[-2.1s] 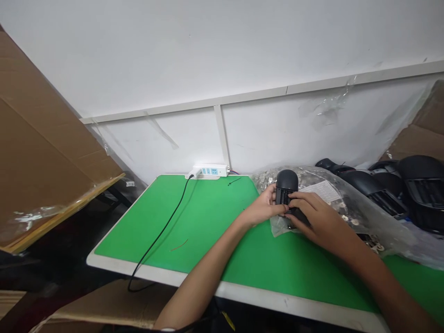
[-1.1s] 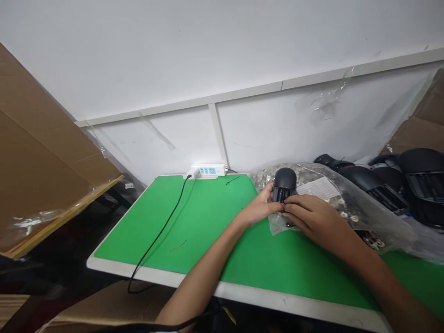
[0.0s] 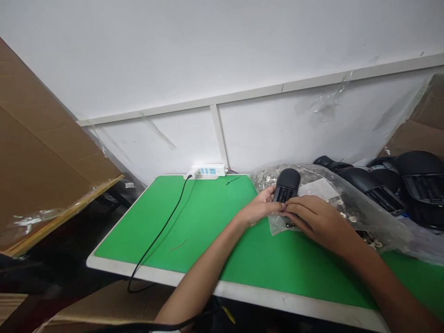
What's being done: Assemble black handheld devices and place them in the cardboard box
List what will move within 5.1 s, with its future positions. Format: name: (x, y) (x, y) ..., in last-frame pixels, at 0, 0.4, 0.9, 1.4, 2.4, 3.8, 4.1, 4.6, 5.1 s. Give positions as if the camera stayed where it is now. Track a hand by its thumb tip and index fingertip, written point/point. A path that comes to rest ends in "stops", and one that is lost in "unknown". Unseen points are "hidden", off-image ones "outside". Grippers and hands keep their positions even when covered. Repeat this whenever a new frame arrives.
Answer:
black curved device housing with wires: (287, 186) (287, 186) (289, 185) (288, 184) (288, 182) (288, 181) (285, 182) (302, 188) (307, 196)
left hand: (292, 211)/(289, 191) (293, 207)/(290, 191) (295, 207)/(292, 191) (294, 204)/(288, 192) (294, 201)/(287, 190) (294, 205)/(287, 190) (289, 200)/(284, 186) (284, 200)/(286, 183) (292, 205)/(295, 189)
right hand: (288, 214)/(284, 211) (291, 212)/(285, 208) (290, 211)/(288, 208) (289, 210)/(286, 207) (291, 209)/(287, 207) (292, 206)/(289, 206) (292, 205)/(296, 198) (291, 209)/(289, 200) (293, 210)/(293, 204)

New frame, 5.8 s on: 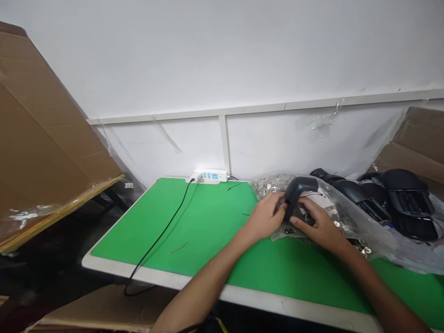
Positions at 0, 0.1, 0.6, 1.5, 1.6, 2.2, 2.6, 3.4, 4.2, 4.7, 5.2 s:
black curved device housing with wires: (297, 194) (299, 196) (299, 198) (289, 202) (287, 199) (287, 198) (290, 200) (292, 201) stops
left hand: (284, 205)/(289, 199) (285, 206)/(290, 198) (286, 207)/(290, 200) (286, 214)/(285, 210) (283, 214)/(284, 211) (279, 213)/(284, 213) (276, 215)/(282, 214) stops

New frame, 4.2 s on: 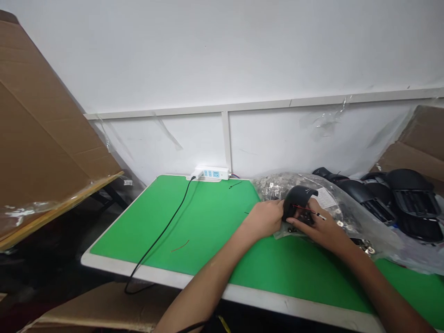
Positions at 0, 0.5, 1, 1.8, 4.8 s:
black curved device housing with wires: (297, 201) (297, 200) (297, 201) (315, 211) (317, 216)
left hand: (278, 214)/(284, 211) (278, 213)/(284, 210) (278, 214)/(284, 211) (288, 217)/(293, 204) (297, 214)/(295, 204)

